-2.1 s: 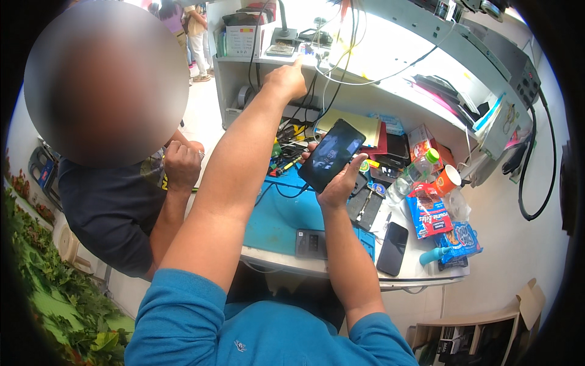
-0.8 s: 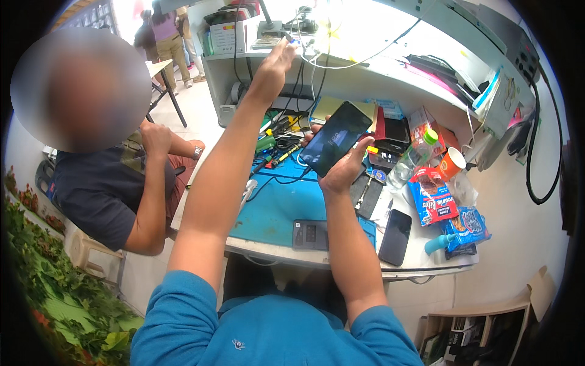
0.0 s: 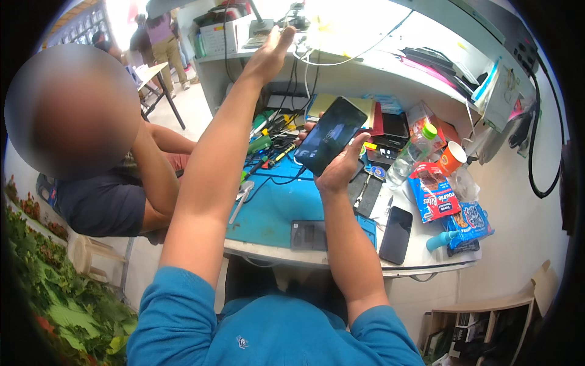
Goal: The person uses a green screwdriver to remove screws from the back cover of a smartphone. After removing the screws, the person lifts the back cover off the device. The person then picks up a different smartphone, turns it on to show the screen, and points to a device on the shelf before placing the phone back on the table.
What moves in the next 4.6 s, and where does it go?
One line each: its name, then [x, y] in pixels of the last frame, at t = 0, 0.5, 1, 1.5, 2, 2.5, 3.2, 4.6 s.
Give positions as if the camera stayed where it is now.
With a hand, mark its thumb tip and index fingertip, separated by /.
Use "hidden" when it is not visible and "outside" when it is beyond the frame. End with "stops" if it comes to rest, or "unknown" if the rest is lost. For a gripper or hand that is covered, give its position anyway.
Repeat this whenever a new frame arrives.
left hand: [283, 29]/[270, 28] [261, 108]/[283, 112] [282, 119]/[290, 127] [280, 117]/[273, 92] [272, 75]/[274, 41] [265, 75]/[272, 39] [266, 75]/[271, 39] [266, 218]/[253, 184]

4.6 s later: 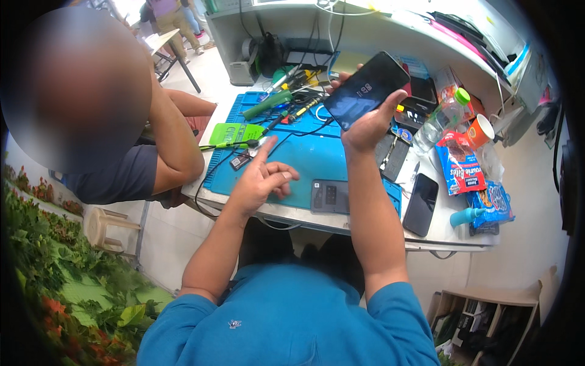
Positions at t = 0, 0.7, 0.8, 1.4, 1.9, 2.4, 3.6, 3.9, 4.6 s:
left hand: [288, 175]/[275, 140] [292, 170]/[269, 135] [294, 170]/[271, 136] [293, 173]/[280, 146] [294, 175]/[281, 148] [296, 172]/[283, 147] [291, 178]/[285, 164] [291, 181]/[282, 169] [337, 172]/[336, 119]
right hand: [408, 96]/[361, 69] [411, 94]/[365, 69] [411, 94]/[365, 69] [410, 94]/[364, 69] [408, 94]/[361, 68] [410, 94]/[362, 68] [409, 94]/[362, 68] [403, 93]/[356, 68] [405, 95]/[345, 65]

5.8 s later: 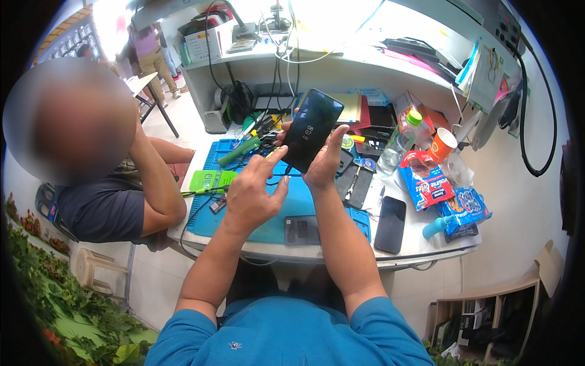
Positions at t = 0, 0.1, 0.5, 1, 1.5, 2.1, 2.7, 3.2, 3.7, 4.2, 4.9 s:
black smartphone with open back: [312, 130] [310, 130] [310, 131] [313, 132] [339, 122] [333, 156] [291, 188] [331, 163] [359, 174] [297, 187] [299, 179]
black charging cable: [195, 215] [195, 215] [195, 215] [196, 212] [195, 232] stops
gray phone back cover: [306, 230] [306, 230] [306, 230] [306, 230] [306, 230] [306, 230] [306, 230] [306, 230] [322, 229] [265, 238] [289, 212]
left hand: [286, 182]/[284, 146] [285, 177]/[280, 144] [289, 175]/[278, 167] [290, 173]/[287, 169] [249, 163]/[224, 136] [277, 199]/[268, 171] [273, 201]/[255, 162] [279, 237]/[280, 194] [297, 240]/[311, 200] [243, 252]/[259, 213] [272, 262]/[277, 231]
right hand: [350, 127]/[301, 111] [350, 126]/[300, 111] [353, 127]/[299, 111] [358, 128]/[307, 111] [387, 124]/[336, 100] [386, 145]/[317, 135] [304, 179]/[280, 175] [323, 173]/[331, 145] [363, 194]/[363, 164] [286, 201]/[303, 176] [318, 246]/[336, 253]

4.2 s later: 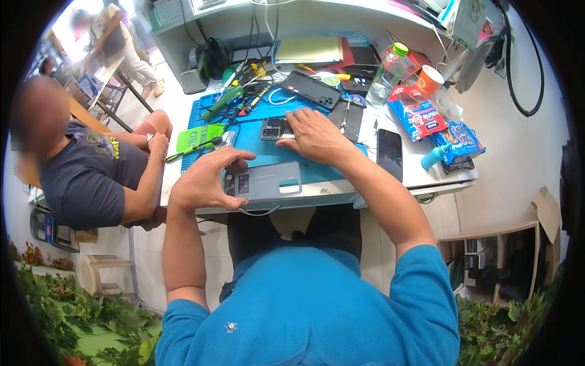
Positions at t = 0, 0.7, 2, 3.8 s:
gray phone back cover: [263, 181] [283, 154] stops
white glue tube: hidden hidden [300, 234] [252, 224]
left hand: [242, 203]/[252, 158] [274, 208]/[274, 175] [259, 271]/[261, 252] [247, 211]/[251, 205]
right hand: [278, 144]/[291, 117] [321, 181]/[341, 186] [326, 244]/[321, 228] [299, 233]/[296, 222]

